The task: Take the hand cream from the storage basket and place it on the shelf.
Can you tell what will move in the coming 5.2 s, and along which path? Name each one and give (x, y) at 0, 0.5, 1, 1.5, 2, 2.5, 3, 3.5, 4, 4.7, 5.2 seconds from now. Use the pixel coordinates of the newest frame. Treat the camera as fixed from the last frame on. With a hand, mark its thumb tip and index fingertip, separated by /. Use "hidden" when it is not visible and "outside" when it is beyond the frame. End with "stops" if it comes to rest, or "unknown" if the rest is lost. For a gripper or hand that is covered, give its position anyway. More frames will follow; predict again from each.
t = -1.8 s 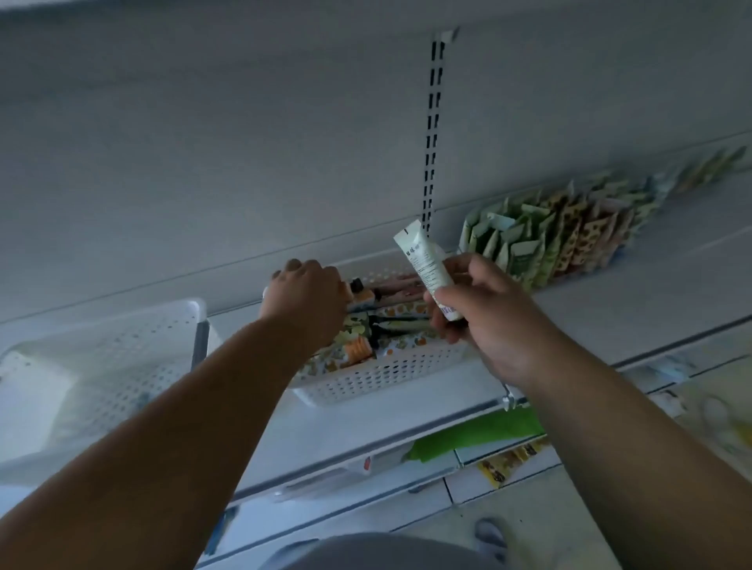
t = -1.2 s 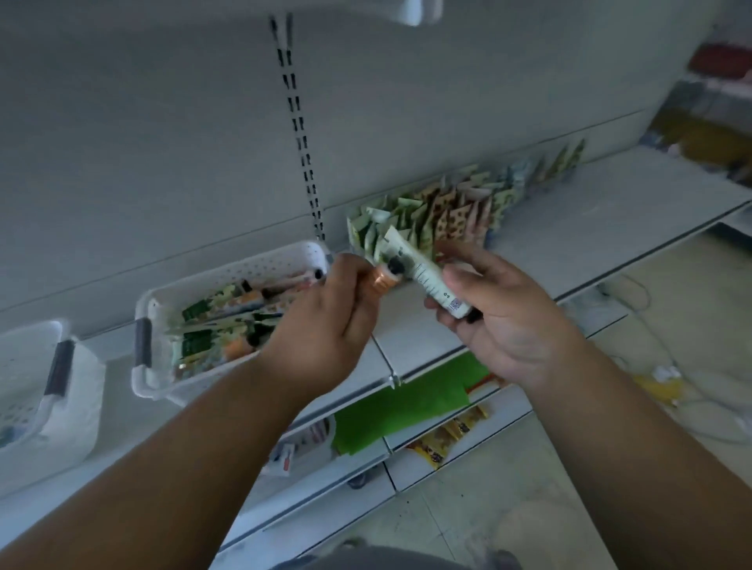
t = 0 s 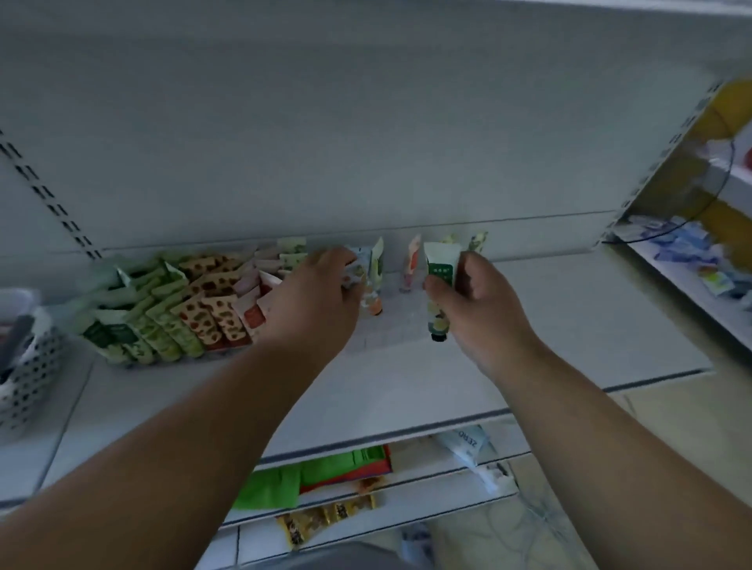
green floral hand cream tube: (441, 288) (429, 264) (411, 283) (396, 250) (392, 264) stops
blue and orange hand cream tube: hidden hidden hidden hidden hidden hidden hidden hidden outside outside (347, 430)
blue and orange hand cream tube: hidden hidden hidden hidden hidden hidden hidden hidden hidden outside (265, 440)
left hand: (356, 276)/(353, 255) (362, 268)/(356, 258) (424, 324)/(391, 303) (413, 330)/(386, 315) (409, 327)/(382, 314) (346, 369)/(318, 351) outside outside outside outside (244, 467)/(267, 420)
right hand: (427, 274)/(434, 275) (428, 256)/(437, 255) (419, 265)/(415, 255) (407, 229)/(404, 225) (401, 228)/(400, 229) (311, 298)/(312, 285) outside outside outside outside (344, 383)/(322, 408)

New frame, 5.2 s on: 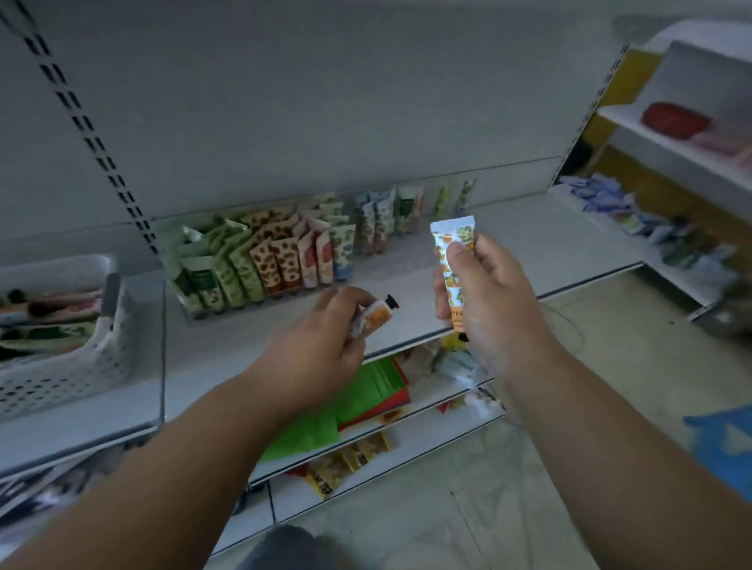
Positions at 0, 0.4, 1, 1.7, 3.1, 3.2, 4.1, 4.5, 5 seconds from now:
blue and orange hand cream tube: (455, 270) (440, 223) (373, 239) (405, 211) hidden hidden hidden hidden hidden
blue and orange hand cream tube: (369, 320) (380, 271) (374, 271) (376, 233) stops
left hand: (365, 333)/(376, 297) (380, 270)/(382, 260) (385, 271)/(375, 254) (400, 281)/(388, 263) (162, 379)/(143, 359) (69, 412)/(51, 389) outside outside outside
right hand: (447, 242)/(437, 259) (438, 206)/(440, 213) (377, 227)/(371, 214) (419, 195)/(422, 199) (146, 288)/(142, 272) (58, 320)/(55, 305) outside outside outside

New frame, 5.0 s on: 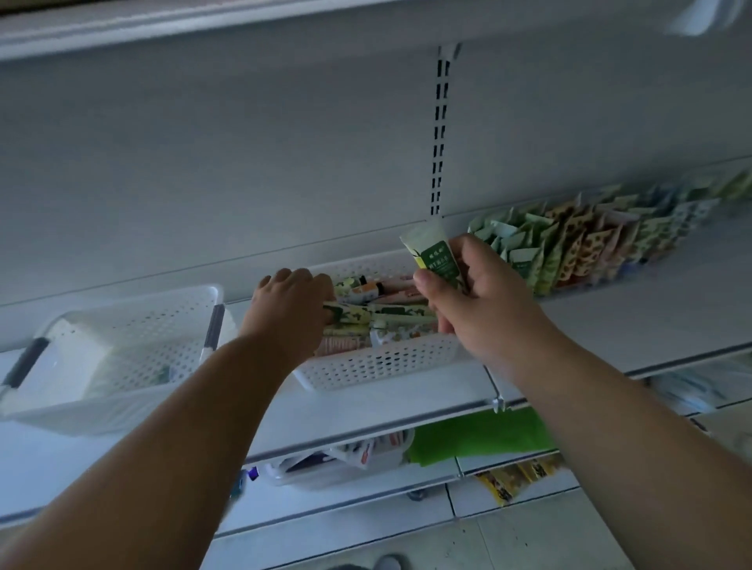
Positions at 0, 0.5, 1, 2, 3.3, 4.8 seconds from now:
green floral hand cream tube: (437, 261) (682, 278) outside (707, 206) (720, 208) (720, 208)
green floral hand cream tube: (345, 313) (550, 305) outside outside (714, 202) hidden
left hand: (327, 307)/(329, 291) (546, 305)/(529, 279) outside outside (728, 277)/(704, 267) (380, 372)/(369, 358)
right hand: (416, 272)/(428, 271) (663, 300)/(667, 271) outside (720, 193)/(705, 184) (715, 184)/(713, 185) (382, 326)/(411, 331)

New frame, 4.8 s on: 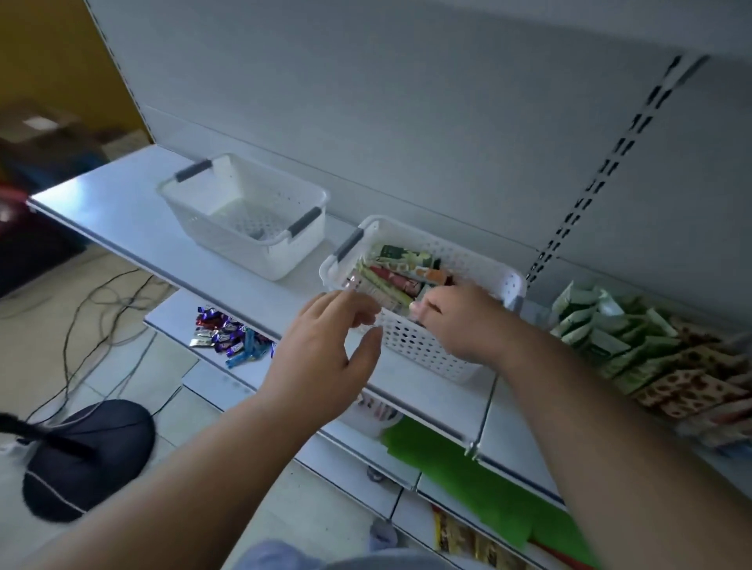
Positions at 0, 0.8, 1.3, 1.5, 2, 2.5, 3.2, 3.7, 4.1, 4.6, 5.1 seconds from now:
blue and orange hand cream tube: (421, 310) (464, 267) (593, 342) outside outside outside outside outside stops
blue and orange hand cream tube: (425, 274) (420, 273) (491, 317) (622, 436) outside outside outside stops
green floral hand cream tube: hidden hidden hidden hidden hidden hidden hidden hidden hidden (470, 336) (422, 299)
left hand: (375, 327)/(376, 310) (400, 266)/(403, 262) (469, 301)/(488, 292) (621, 423)/(632, 402) outside outside outside outside (701, 544)/(687, 514) (444, 400)/(442, 380) (395, 314)/(397, 304)
right hand: (414, 302)/(435, 325) (440, 256)/(453, 268) (578, 324)/(578, 333) outside outside outside outside outside outside (490, 313)/(498, 297) (425, 306)/(441, 315)

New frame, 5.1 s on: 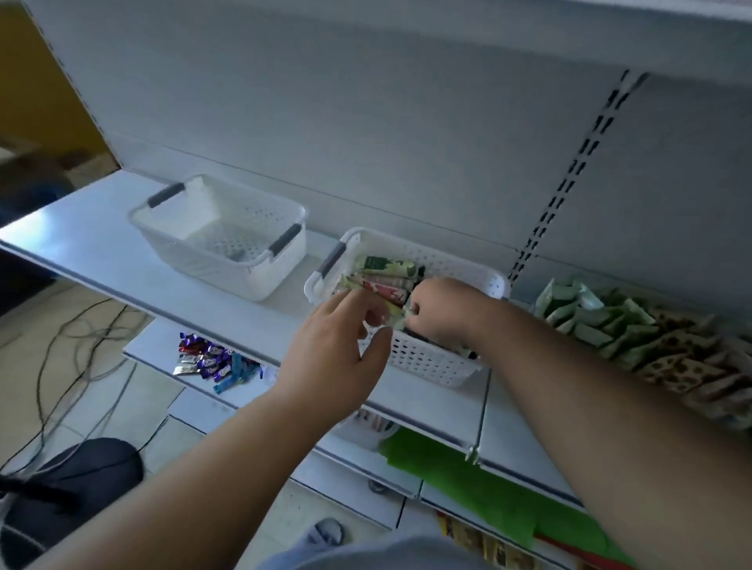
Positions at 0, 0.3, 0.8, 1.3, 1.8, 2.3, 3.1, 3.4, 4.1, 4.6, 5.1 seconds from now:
green floral hand cream tube: (410, 308) (454, 253) (453, 313) (666, 407) outside outside outside stops
green floral hand cream tube: (390, 268) (390, 268) (406, 269) (562, 374) outside outside outside outside outside stops
left hand: (386, 327)/(387, 317) (384, 266)/(388, 259) (384, 270)/(390, 256) (546, 384)/(570, 357) outside outside outside outside outside outside (442, 381)/(434, 363)
right hand: (414, 314)/(430, 322) (457, 229)/(462, 255) (455, 238)/(456, 274) (662, 368)/(658, 371) outside outside outside outside outside outside (458, 307)/(467, 296)

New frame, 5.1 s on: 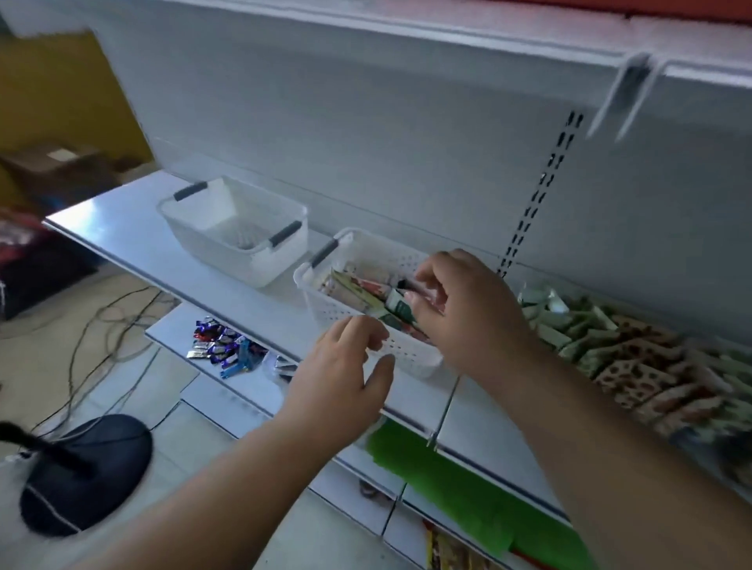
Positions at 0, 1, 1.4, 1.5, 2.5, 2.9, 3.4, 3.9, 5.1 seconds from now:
green floral hand cream tube: (402, 308) (397, 276) (434, 307) (460, 316) outside outside outside outside hidden
green floral hand cream tube: hidden (404, 306) (399, 288) (401, 284) outside outside outside outside hidden
left hand: (392, 355)/(387, 339) (387, 307)/(388, 304) (399, 278)/(396, 277) (406, 273)/(404, 268) outside outside outside outside outside
right hand: (411, 291)/(420, 282) (405, 243)/(409, 245) (443, 269)/(449, 280) (471, 280)/(474, 288) outside outside outside outside outside

